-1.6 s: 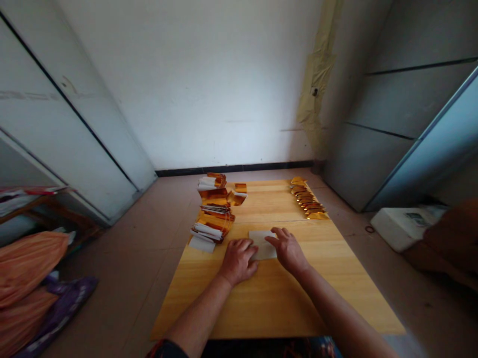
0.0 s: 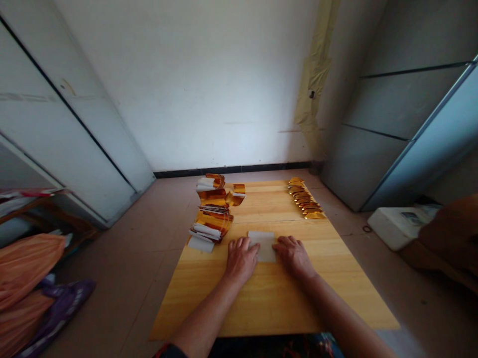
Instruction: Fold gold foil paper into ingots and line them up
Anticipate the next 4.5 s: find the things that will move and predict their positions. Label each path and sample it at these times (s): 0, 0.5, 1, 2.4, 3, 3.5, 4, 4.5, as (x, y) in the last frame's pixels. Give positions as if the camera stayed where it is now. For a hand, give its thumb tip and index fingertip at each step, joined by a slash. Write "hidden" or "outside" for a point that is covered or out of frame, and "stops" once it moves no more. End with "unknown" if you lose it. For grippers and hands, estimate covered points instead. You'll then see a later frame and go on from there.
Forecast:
right hand: (278, 250)/(272, 248) (271, 242)/(267, 230) (270, 240)/(266, 236) (266, 256)/(262, 247) (274, 263)/(267, 251) (261, 259)/(258, 246) (274, 262)/(268, 250) (268, 243)/(265, 238)

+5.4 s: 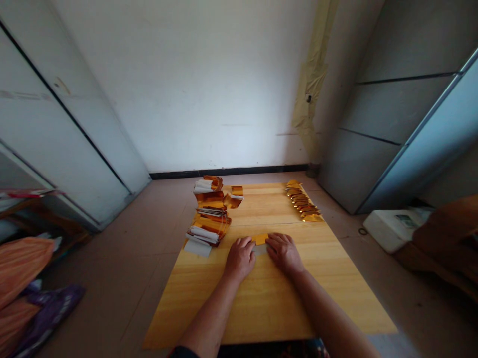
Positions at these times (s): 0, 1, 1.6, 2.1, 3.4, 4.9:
left hand: (251, 252)/(258, 244) (251, 253)/(259, 244) (249, 253)/(254, 249) (253, 256)/(255, 249) (255, 253)/(259, 250) (252, 257)/(260, 254)

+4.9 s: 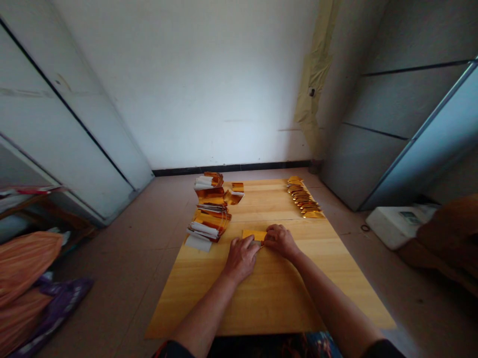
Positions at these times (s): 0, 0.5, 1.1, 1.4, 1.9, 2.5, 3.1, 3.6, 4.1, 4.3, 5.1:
left hand: (252, 253)/(260, 249) (253, 253)/(261, 247) (255, 254)/(263, 247) (255, 254)/(263, 247) (256, 253)/(261, 248) (255, 254)/(261, 248) (254, 257)/(258, 253) (252, 250)/(255, 250) (254, 249)/(259, 246) (255, 251)/(260, 244) (257, 242)/(257, 242)

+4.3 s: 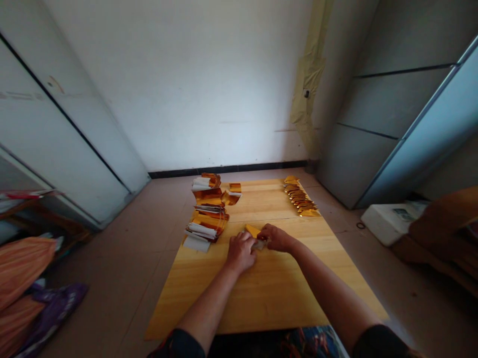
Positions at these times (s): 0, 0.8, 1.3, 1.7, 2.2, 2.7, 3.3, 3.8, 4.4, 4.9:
right hand: (268, 244)/(259, 242) (264, 241)/(263, 243) (264, 239)/(262, 240) (264, 242)/(259, 245) (265, 245)/(259, 246) (264, 252)/(262, 253) (258, 248)/(256, 247) (259, 245)/(259, 247) (258, 243)/(260, 243) (259, 243)/(260, 242)

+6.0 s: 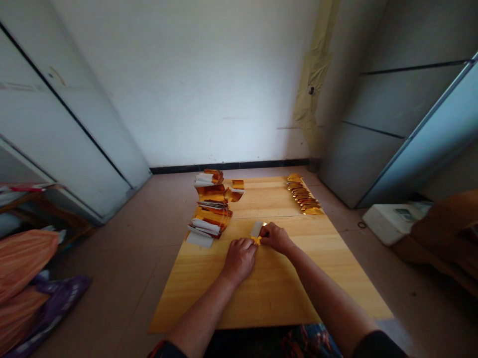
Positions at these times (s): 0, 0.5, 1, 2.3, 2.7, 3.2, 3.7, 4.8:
left hand: (253, 251)/(259, 247) (254, 250)/(259, 248) (250, 239)/(248, 242) (254, 247)/(254, 250) (253, 250)/(255, 249) (254, 252)/(256, 251) (254, 252)/(261, 246) (256, 253)/(261, 247)
right hand: (264, 239)/(263, 237) (268, 237)/(263, 236) (261, 250)/(259, 253) (267, 248)/(266, 249) (268, 243)/(267, 245) (267, 239)/(268, 242) (264, 241)/(268, 241) (272, 242)/(269, 238)

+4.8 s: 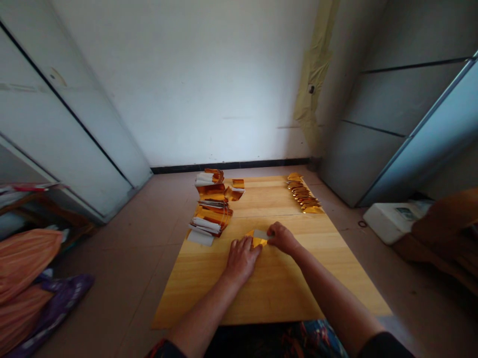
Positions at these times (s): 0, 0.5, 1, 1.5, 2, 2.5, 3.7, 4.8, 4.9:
right hand: (272, 241)/(269, 237) (264, 243)/(259, 245) (262, 246)/(260, 242) (267, 236)/(266, 240) (265, 257)/(262, 254) (259, 250)/(259, 254) (259, 245)/(260, 246) (268, 241)/(264, 241) (266, 242)/(263, 242)

